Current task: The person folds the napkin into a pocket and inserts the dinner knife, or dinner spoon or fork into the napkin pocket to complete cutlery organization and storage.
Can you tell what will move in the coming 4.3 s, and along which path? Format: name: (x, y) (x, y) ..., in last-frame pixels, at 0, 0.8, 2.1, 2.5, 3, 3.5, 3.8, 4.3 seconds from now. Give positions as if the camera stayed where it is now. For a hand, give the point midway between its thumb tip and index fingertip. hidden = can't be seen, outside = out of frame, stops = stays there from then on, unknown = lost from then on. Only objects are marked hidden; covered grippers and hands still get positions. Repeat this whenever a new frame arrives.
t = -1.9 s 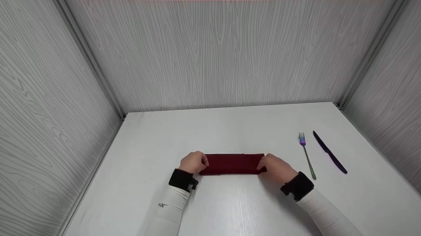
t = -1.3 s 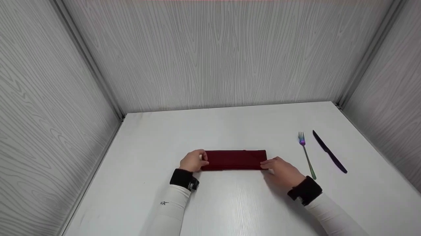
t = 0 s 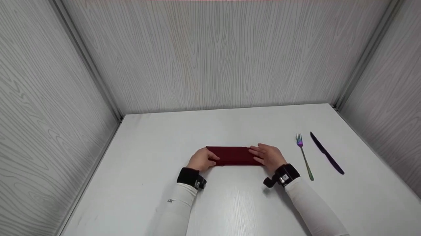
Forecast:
left hand: (214, 158) (215, 159) (209, 155) (211, 148) (214, 152) (213, 157) (212, 155) (210, 151)
right hand: (254, 142) (244, 139) (218, 149) (214, 151) (219, 146) (218, 145) (215, 151) (213, 155)

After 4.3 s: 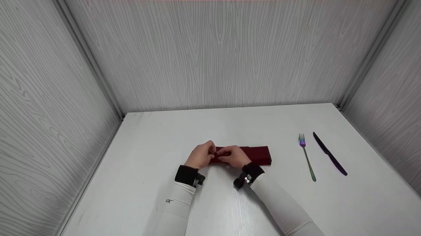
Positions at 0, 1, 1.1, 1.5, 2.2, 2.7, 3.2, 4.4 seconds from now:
right hand: (215, 154) (213, 154) (213, 155) (214, 156) (217, 158) (216, 154) (213, 160) (243, 143)

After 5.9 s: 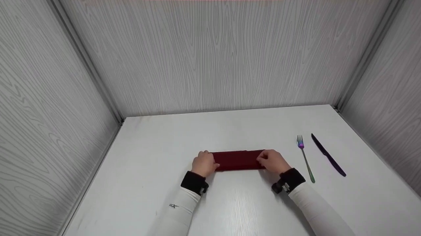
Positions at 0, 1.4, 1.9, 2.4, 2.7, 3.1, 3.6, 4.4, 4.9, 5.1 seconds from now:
left hand: (213, 162) (210, 155) (205, 145) (204, 147) (205, 153) (203, 150) (210, 159) (211, 160) (220, 170) (228, 174)
right hand: (255, 157) (253, 164) (257, 154) (258, 147) (259, 153) (264, 147) (255, 151) (253, 156) (244, 143) (237, 141)

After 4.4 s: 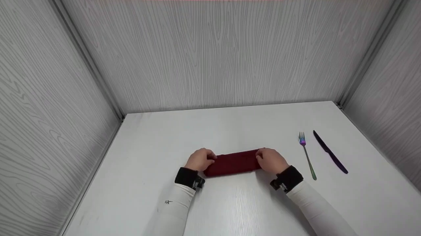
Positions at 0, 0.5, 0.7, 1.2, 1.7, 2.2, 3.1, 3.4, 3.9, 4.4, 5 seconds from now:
iridescent metal fork: (307, 155) (307, 155) (307, 155) (307, 155) (307, 155) (307, 155) (305, 155) (305, 154) (304, 147) (285, 140) (255, 143)
left hand: (212, 157) (221, 167) (229, 171) (232, 172) (232, 172) (232, 172) (232, 171) (231, 172) (232, 171) (232, 171) (240, 156)
right hand: (254, 153) (245, 140) (238, 138) (235, 135) (278, 128) (298, 140) (301, 147) (300, 149) (294, 143) (280, 129) (252, 131)

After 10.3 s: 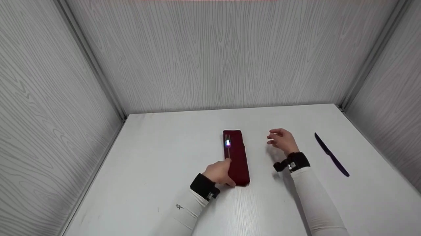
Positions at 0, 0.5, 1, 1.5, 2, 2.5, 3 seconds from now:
right hand: (267, 130) (314, 131) (323, 143) (321, 148) (321, 148) (318, 144) unknown

